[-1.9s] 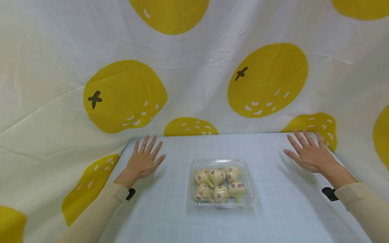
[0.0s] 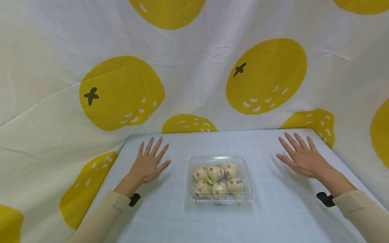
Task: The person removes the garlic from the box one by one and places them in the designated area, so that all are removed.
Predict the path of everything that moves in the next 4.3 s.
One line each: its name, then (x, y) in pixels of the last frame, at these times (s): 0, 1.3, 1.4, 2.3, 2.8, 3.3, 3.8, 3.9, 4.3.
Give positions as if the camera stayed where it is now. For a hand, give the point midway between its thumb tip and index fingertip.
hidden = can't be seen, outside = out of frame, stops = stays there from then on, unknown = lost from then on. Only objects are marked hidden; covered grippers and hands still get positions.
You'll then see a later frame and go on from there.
right hand: (281, 148) (268, 158) (267, 160) (259, 174) (255, 183) (254, 188) (255, 195) (255, 197) (256, 200)

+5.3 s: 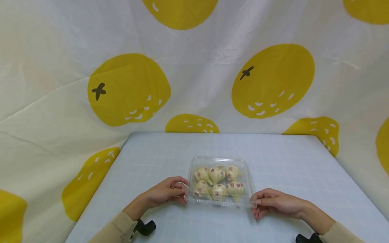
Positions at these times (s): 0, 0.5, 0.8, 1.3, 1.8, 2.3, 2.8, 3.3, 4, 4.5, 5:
left hand: (187, 191) (186, 191) (186, 191) (186, 191) (186, 191) (185, 200) (186, 203) stops
right hand: (254, 207) (255, 210) (256, 210) (255, 210) (253, 207) (252, 197) (252, 197) (251, 192) stops

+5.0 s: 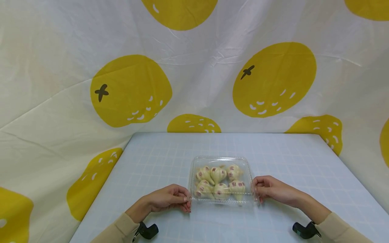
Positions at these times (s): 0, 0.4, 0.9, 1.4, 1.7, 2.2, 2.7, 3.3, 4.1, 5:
left hand: (189, 204) (188, 204) (188, 202) (188, 203) (189, 205) (189, 206) (188, 204) (190, 206) (189, 205) (188, 177)
right hand: (253, 192) (253, 192) (253, 193) (254, 193) (254, 192) (254, 193) (254, 194) (254, 194) (253, 192) (252, 180)

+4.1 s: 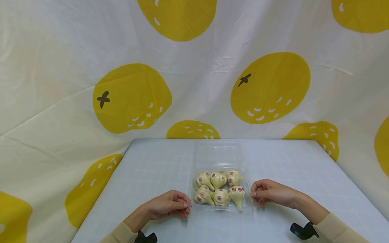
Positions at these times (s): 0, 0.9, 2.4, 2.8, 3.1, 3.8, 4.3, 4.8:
garlic bulb with purple marks: (237, 194) (237, 194) (235, 193) (235, 193) (235, 193) (237, 189) (238, 180) (246, 173)
left hand: (189, 210) (188, 182) (193, 176) stops
right hand: (252, 197) (251, 185) (235, 196) (233, 196) (234, 196) (236, 187) (239, 179) (246, 171)

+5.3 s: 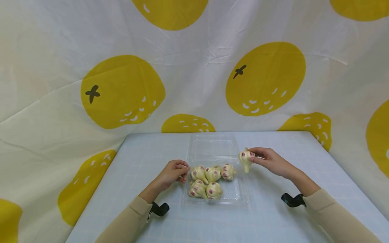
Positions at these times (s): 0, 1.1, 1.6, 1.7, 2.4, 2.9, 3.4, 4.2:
garlic bulb with purple marks: (247, 159) (253, 147) (252, 146) (252, 146) (252, 145) stops
right hand: (248, 157) (255, 145) (254, 143) (254, 143) (252, 141) (250, 142) stops

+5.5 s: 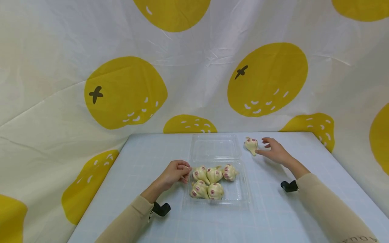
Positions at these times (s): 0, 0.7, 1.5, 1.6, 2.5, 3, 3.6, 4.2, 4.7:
garlic bulb with purple marks: (230, 173) (230, 173) (229, 172) (229, 174) (231, 186) (231, 188) (231, 189) (228, 183) (229, 169)
right hand: (260, 146) (246, 159) (230, 172) (230, 173) (232, 186) (230, 187) (231, 191) (229, 185) (230, 171)

